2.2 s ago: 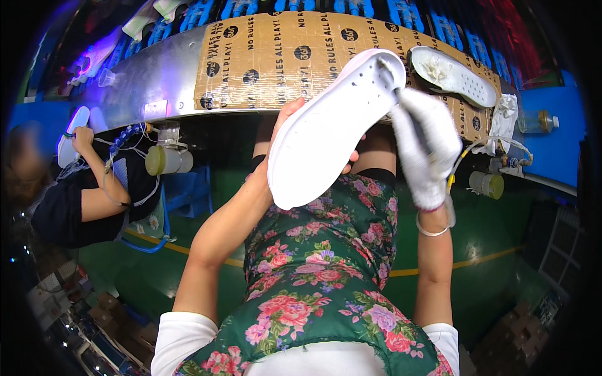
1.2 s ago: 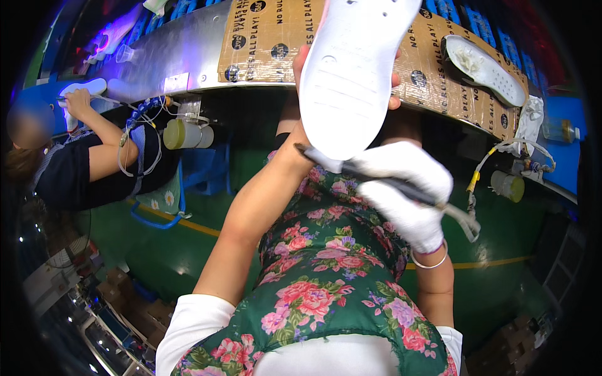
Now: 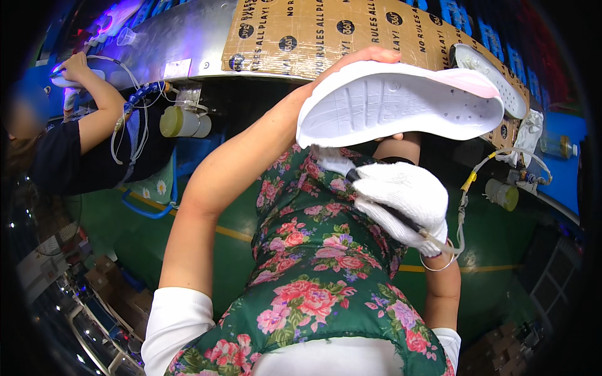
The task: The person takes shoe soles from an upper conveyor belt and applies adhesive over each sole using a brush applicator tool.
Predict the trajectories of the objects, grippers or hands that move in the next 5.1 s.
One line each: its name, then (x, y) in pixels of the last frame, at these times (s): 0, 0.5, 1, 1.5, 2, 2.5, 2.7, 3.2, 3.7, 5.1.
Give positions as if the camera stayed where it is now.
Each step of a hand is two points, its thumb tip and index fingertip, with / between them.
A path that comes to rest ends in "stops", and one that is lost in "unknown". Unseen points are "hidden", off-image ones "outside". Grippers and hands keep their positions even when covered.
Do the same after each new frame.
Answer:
black-handled glue brush with tube: (376, 195) (384, 189) (376, 184) (382, 168) (391, 156) (395, 168) (381, 193) (395, 178) (387, 196) (360, 183)
white and pink shoe sole: (397, 103) (393, 109) (403, 98) (410, 71) (372, 50) (375, 54) (399, 64) (408, 99) (391, 104) (408, 72)
left hand: (390, 47)/(410, 88) (381, 74)/(400, 64) (394, 44)/(416, 81) (349, 17)/(419, 65) (304, 19)/(398, 30) (303, 22)/(397, 34) (320, 21)/(408, 49) (373, 52)/(409, 72) (384, 70)/(401, 69) (337, 15)/(408, 58)
right hand: (366, 199)/(365, 183) (373, 199)/(369, 183) (360, 198)/(363, 178) (361, 183)/(369, 161) (368, 169)/(379, 144) (379, 171)/(386, 150) (366, 199)/(371, 180) (374, 192)/(376, 171) (372, 203)/(368, 185) (347, 195)/(350, 174)

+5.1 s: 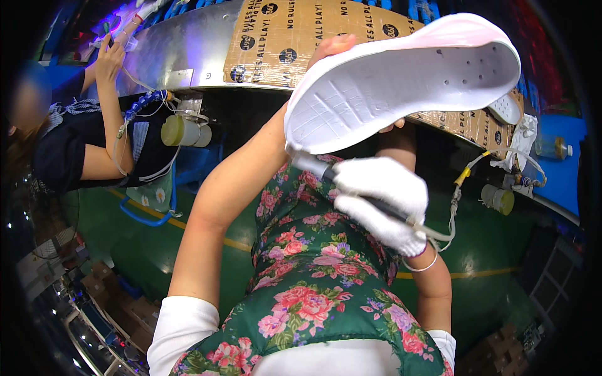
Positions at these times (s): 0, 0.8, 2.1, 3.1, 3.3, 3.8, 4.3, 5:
black-handled glue brush with tube: (357, 191) (432, 129) (438, 136) (405, 106) (415, 114) (432, 137) (377, 136) (384, 113)
white and pink shoe sole: (403, 83) (360, 87) hidden hidden hidden hidden hidden hidden
white and pink shoe sole: hidden hidden hidden hidden hidden (278, 120) (316, 169) (346, 150)
left hand: (335, 29)/(403, 69) (310, 63)/(373, 73) unknown
right hand: (345, 202)/(347, 182) (414, 124)/(421, 107) (439, 130)/(438, 119) (407, 98)/(408, 89) (413, 101)/(415, 90) (413, 115)/(416, 93) (358, 135)/(361, 117) (369, 113)/(375, 90)

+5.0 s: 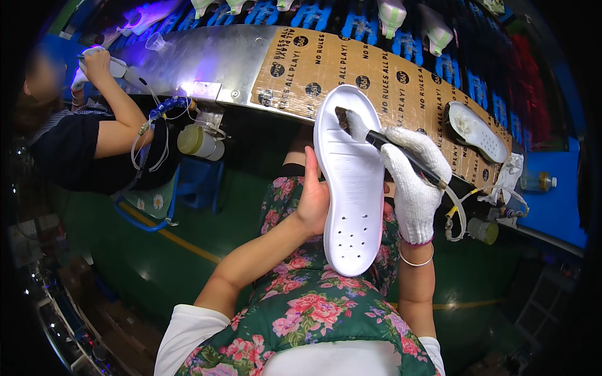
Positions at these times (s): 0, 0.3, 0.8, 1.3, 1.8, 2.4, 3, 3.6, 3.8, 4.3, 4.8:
black-handled glue brush with tube: (395, 151) (396, 151) (391, 151) (379, 171) (358, 194) (355, 196) (354, 191) (358, 196) (359, 199) (350, 199) (353, 211)
white and pink shoe sole: (353, 180) (356, 179) (355, 175) (346, 178) (328, 158) (315, 131) (301, 106) (290, 96) (291, 91) (311, 85) (348, 105)
left hand: (297, 147)/(378, 158) (300, 147)/(379, 151) (315, 148)/(373, 142) (306, 152)/(360, 147) (284, 137)/(344, 129) (262, 117)/(353, 119) (259, 96)/(352, 101) (249, 81)/(335, 75) (248, 75)/(334, 71) (262, 55)/(360, 69) (311, 45)/(394, 95)
right hand: (383, 150)/(390, 133) (385, 150)/(394, 131) (379, 151)/(387, 133) (371, 171)/(377, 156) (351, 195)/(353, 178) (348, 196)/(351, 181) (344, 192)/(347, 177) (347, 197)/(352, 184) (345, 204)/(351, 189) (341, 200)/(345, 186) (340, 215)/(343, 198)

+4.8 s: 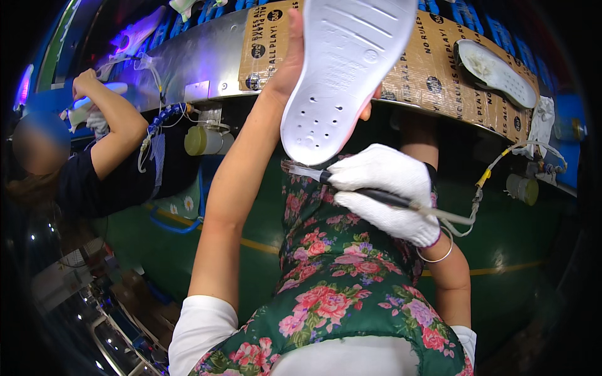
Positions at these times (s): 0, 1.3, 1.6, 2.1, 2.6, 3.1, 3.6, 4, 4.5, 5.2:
black-handled glue brush with tube: (356, 188) (365, 184) (379, 172) (374, 161) (434, 111) (403, 155) (421, 155) (409, 120) (413, 119) (398, 136)
white and pink shoe sole: (343, 66) (368, 113) (369, 111) (377, 89) (361, 84) (353, 114) (346, 90) (348, 94) (362, 100) (348, 89)
left hand: (264, 14)/(382, 41) (423, 78)/(408, 77) (419, 76)/(406, 72) (406, 36)/(402, 62) (336, 51)/(387, 69) (301, 81)/(354, 75) (289, 98)/(364, 74) (300, 112)/(366, 86) (325, 131)/(380, 109) (307, 113)/(373, 95)
right hand: (342, 193)/(338, 174) (355, 188)/(348, 173) (364, 182)/(354, 167) (355, 175)/(356, 154) (424, 109)/(426, 90) (386, 159)/(392, 137) (399, 159)/(410, 133) (391, 133)/(395, 93) (392, 123)/(408, 93) (375, 140)/(386, 111)

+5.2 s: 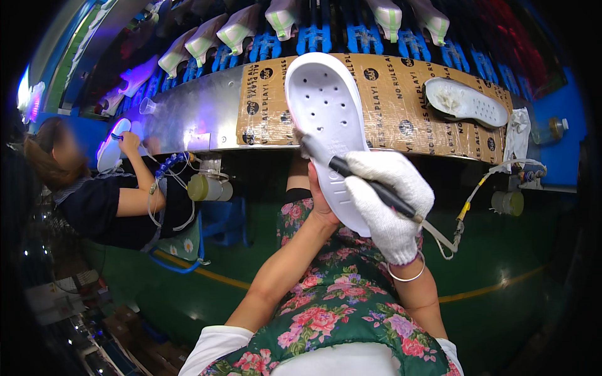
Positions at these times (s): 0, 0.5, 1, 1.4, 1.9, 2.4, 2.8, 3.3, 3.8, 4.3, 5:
black-handled glue brush with tube: (365, 182) (359, 183) (344, 204) (355, 204) (350, 204) (356, 209) (360, 204) (346, 227) (353, 234) (346, 232) (355, 197)
white and pink shoe sole: (331, 141) (319, 126) (312, 117) (302, 112) (312, 102) (318, 102) (346, 105) (376, 116) (384, 139) (376, 135) (350, 104)
left hand: (297, 165)/(353, 144) (281, 154)/(349, 126) (273, 137)/(350, 116) (260, 134)/(346, 110) (258, 128)/(335, 93) (253, 117)/(347, 99) (265, 106)/(365, 106) (294, 88)/(372, 109) (326, 98)/(381, 134) (321, 95)/(378, 129) (285, 92)/(365, 102)
right hand: (348, 187)/(354, 164) (349, 183)/(352, 167) (334, 203)/(334, 188) (342, 211)/(342, 196) (341, 205)/(338, 192) (341, 219)/(339, 203) (343, 214)/(342, 195) (337, 231)/(330, 216) (344, 240)/(338, 228) (340, 235)/(335, 218) (339, 210)/(339, 194)

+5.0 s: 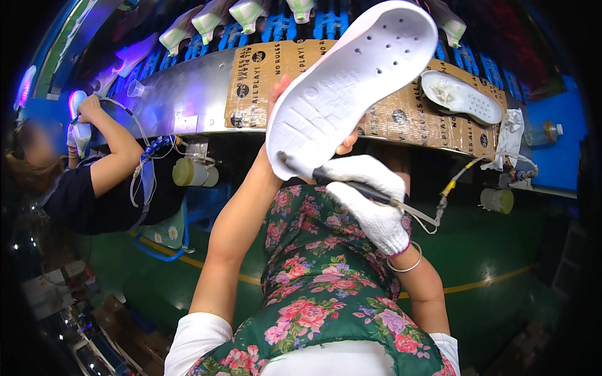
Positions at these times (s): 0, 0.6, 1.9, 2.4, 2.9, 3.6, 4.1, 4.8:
black-handled glue brush with tube: (346, 183) (407, 132) (423, 167) (398, 145) (403, 145) (350, 160) (348, 149) (314, 181)
white and pink shoe sole: (343, 89) (337, 128) hidden hidden hidden hidden hidden hidden
white and pink shoe sole: hidden hidden hidden hidden hidden (311, 198) (312, 170) (317, 170)
left hand: (277, 73)/(359, 87) (290, 113)/(352, 119) unknown
right hand: (329, 196)/(329, 179) (393, 127)/(392, 115) (415, 158)/(416, 148) (395, 141)/(393, 131) (403, 139)/(402, 128) (341, 169)/(342, 149) (339, 151)/(343, 131) (317, 179)/(312, 165)

